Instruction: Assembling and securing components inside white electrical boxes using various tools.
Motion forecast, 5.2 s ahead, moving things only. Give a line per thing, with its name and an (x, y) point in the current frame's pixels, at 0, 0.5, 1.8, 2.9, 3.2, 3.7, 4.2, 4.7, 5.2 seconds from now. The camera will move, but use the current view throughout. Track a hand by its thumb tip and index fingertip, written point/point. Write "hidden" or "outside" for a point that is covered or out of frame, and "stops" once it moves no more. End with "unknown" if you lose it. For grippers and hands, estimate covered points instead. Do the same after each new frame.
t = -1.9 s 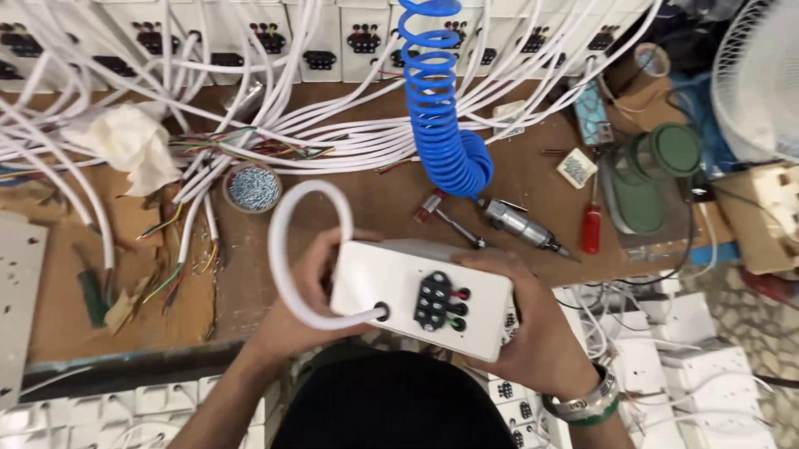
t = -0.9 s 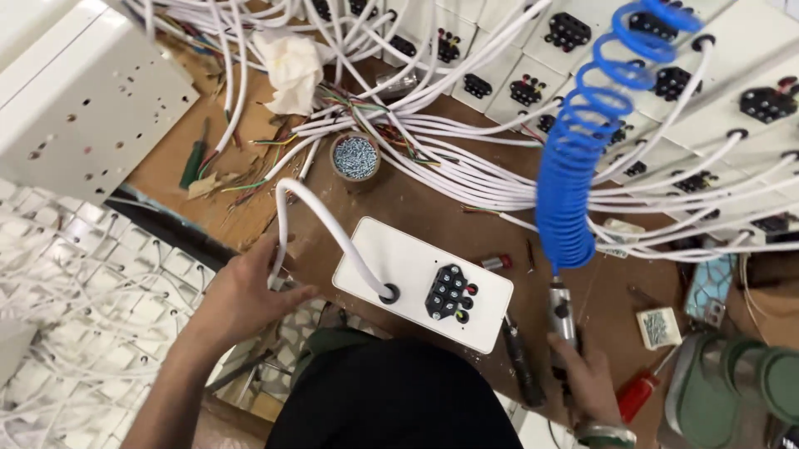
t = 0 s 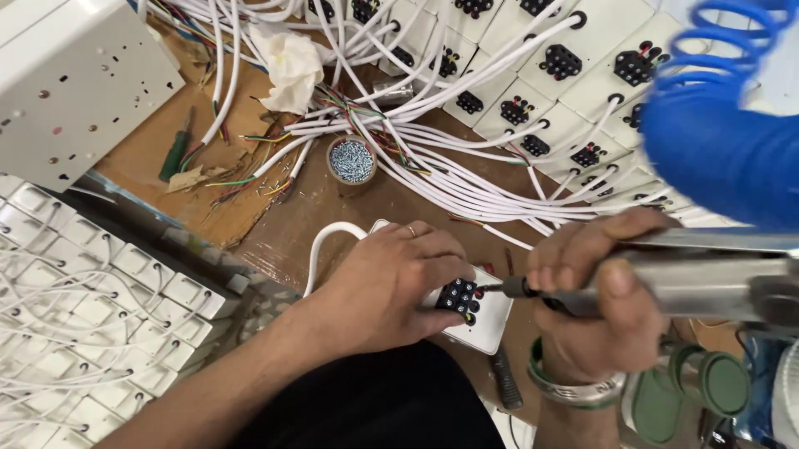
white electrical box with black terminal block and cable: (437, 287) (437, 286) (417, 291) (415, 291) (415, 289) (417, 286) (415, 288) (414, 291) (419, 281)
silver pneumatic screwdriver on blue coiled hose: (674, 284) (650, 274) (648, 287) (633, 303) (632, 283) (645, 303) (627, 303) (623, 316) (630, 312)
right hand: (619, 281)/(615, 236) (574, 268)/(568, 241) (584, 287)/(601, 242) (521, 314)/(534, 268) (521, 298)/(539, 253) (562, 300)/(585, 258) (543, 306)/(568, 258) (521, 332)/(529, 277) (545, 318)/(564, 274)

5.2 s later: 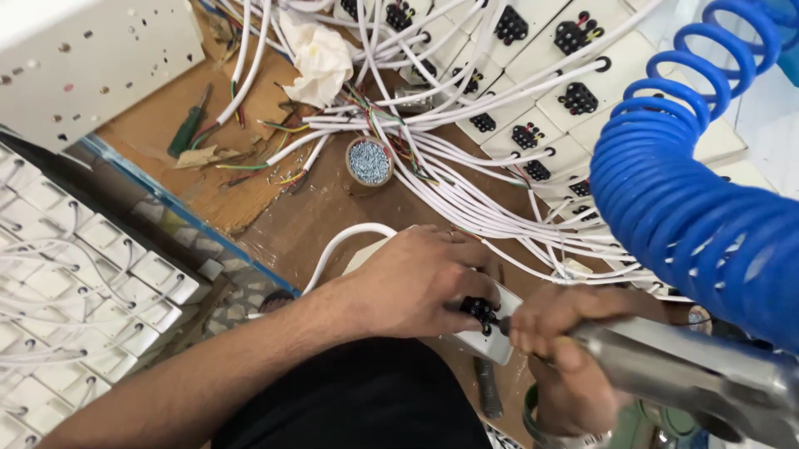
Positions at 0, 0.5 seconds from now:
white electrical box with black terminal block and cable: (447, 297) (495, 317)
silver pneumatic screwdriver on blue coiled hose: (668, 364) (583, 383)
left hand: (468, 338)/(483, 304) (455, 322)/(470, 240)
right hand: (587, 357)/(609, 317) (563, 374)/(598, 379)

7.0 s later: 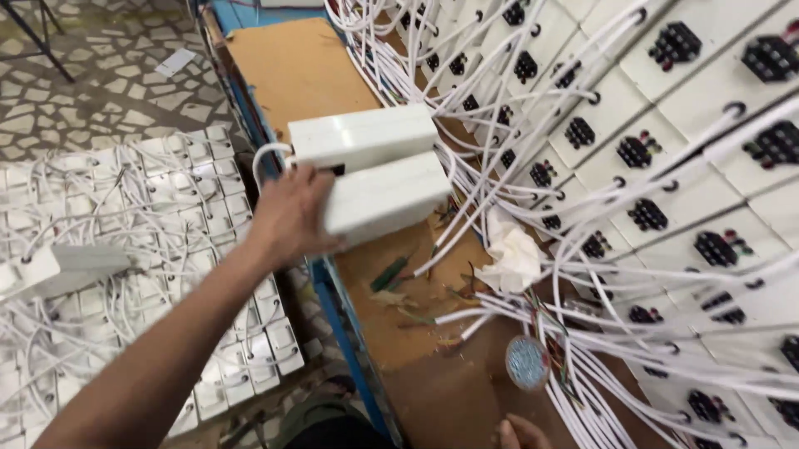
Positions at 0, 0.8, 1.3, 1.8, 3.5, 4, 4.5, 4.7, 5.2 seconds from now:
white electrical box with black display and cable: (378, 200) (372, 253) (385, 412) outside outside outside outside stops
left hand: (336, 244)/(327, 184) (324, 305)/(336, 242) (319, 374)/(367, 329) outside outside outside outside (557, 423)/(570, 406) (563, 413)/(570, 404)
right hand: (485, 429)/(497, 415) (427, 272)/(415, 228) outside/(489, 389) outside outside outside outside outside outside

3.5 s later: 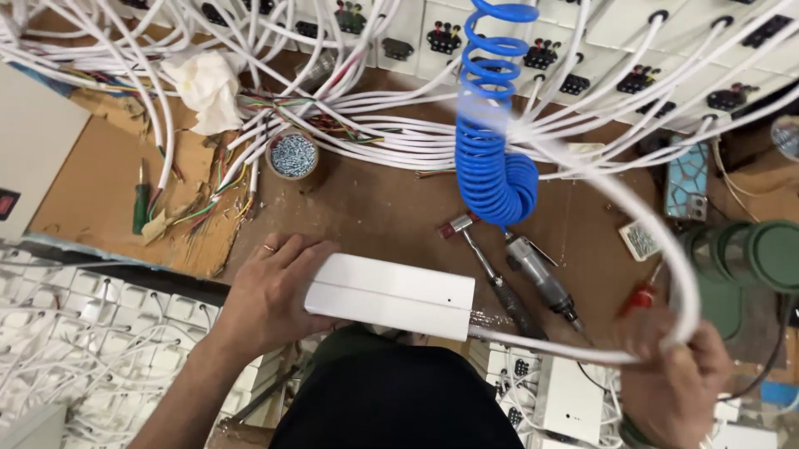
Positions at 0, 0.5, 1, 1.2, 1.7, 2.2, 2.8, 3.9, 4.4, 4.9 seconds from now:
white electrical box with black display and cable: (390, 297) (404, 286) (363, 268) stops
small silver screw: hidden hidden hidden hidden hidden hidden (407, 283) (450, 275) (431, 279) (425, 276)
left hand: (335, 320)/(332, 245) (338, 303)/(335, 231) (297, 240)/(297, 199) (280, 174)/(277, 152) (282, 163)/(282, 150) (317, 196)/(319, 187) (390, 296)/(399, 281) unknown
right hand: (673, 346)/(653, 333) (606, 448)/(587, 438) (524, 409)/(515, 411) (535, 391)/(531, 388) (536, 312)/(555, 306) (541, 277)/(565, 248) (413, 297)/(417, 283) (455, 280)/(460, 269) (436, 284)/(439, 272) (433, 281)/(436, 269)

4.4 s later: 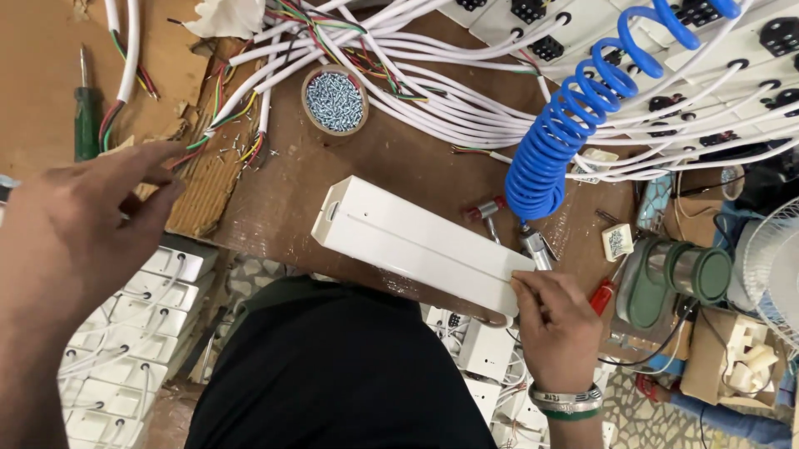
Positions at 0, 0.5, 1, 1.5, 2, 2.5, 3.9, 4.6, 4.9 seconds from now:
white electrical box with black display and cable: (422, 249) (422, 249) (422, 249) (422, 249) (422, 249) (422, 249) (390, 210) stops
small silver screw: hidden hidden hidden hidden hidden (277, 225) (317, 190) (315, 195) (312, 199)
left hand: (174, 187)/(176, 145) (192, 196)/(193, 152) (199, 198)/(203, 148) (209, 198)/(211, 151) (271, 205)/(281, 189) (261, 230)/(282, 221) (360, 234)/(318, 143) (356, 220)/(313, 171) (356, 217)/(313, 169)
right hand: (518, 284)/(523, 273) (515, 281)/(521, 270) (510, 275)/(518, 269) (513, 277)/(518, 267) (490, 255)/(523, 228) (278, 241)/(270, 216) (329, 199)/(326, 186) (325, 197)/(325, 184) (323, 201)/(325, 179)

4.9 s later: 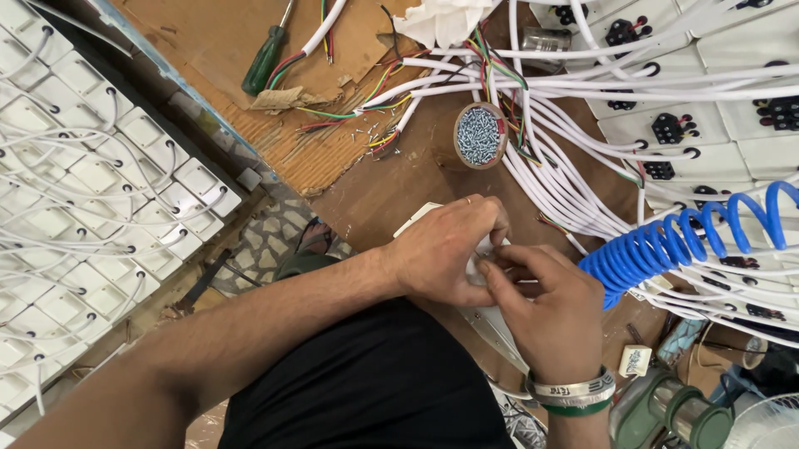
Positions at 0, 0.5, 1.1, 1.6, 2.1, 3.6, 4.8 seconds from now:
white electrical box with black display and cable: (484, 281) (491, 276) (487, 274) (481, 275) (482, 277) (513, 293) (514, 297)
left hand: (499, 289)/(494, 237) (500, 287)/(498, 234) (499, 286)/(495, 229) (501, 286)/(495, 233) (503, 285)/(496, 232) (503, 287)/(506, 237) (505, 284)/(514, 237)
right hand: (489, 266)/(499, 250) (497, 262)/(501, 250) (494, 259)/(499, 248) (494, 259)/(498, 247) (493, 257)/(499, 246) (495, 266)/(510, 250) (508, 262)/(515, 256)

